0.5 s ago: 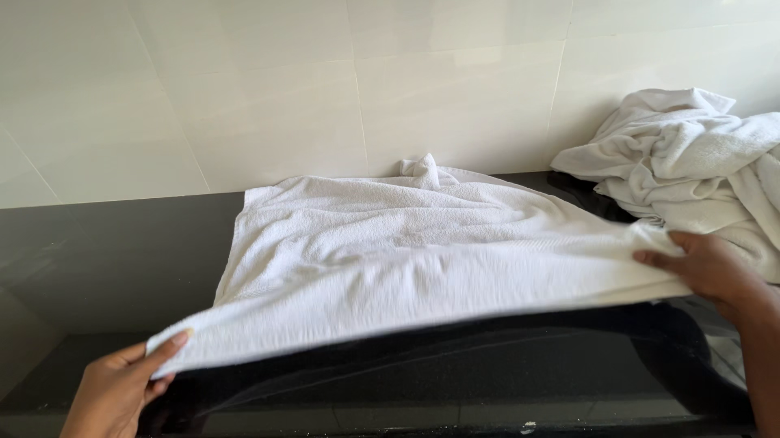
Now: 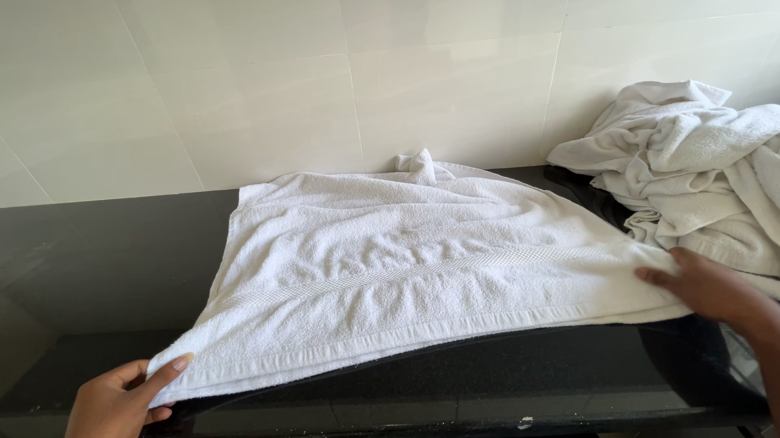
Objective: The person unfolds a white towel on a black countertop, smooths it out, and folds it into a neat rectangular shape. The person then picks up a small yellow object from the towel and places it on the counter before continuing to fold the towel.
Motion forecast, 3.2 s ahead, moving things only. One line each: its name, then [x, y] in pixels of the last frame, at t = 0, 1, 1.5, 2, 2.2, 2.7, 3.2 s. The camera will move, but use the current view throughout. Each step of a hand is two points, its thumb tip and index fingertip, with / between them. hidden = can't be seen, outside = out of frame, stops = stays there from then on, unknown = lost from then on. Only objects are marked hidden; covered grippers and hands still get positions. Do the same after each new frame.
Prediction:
white towel with yellow tag: [408, 265] [407, 269] [457, 264] [457, 266] [475, 252] [478, 237] [509, 233]
left hand: [179, 363]/[168, 383] [175, 358]/[171, 365] [295, 283]/[302, 278] [295, 247]/[311, 241] [320, 233]/[315, 211] [306, 237]/[310, 223] [281, 256]/[274, 237]
right hand: [637, 275]/[663, 268] [628, 270]/[661, 246] [359, 336]/[357, 267] [341, 255]/[336, 252] [381, 206]/[374, 185] [536, 86]/[517, 82] [604, 98]/[586, 107]

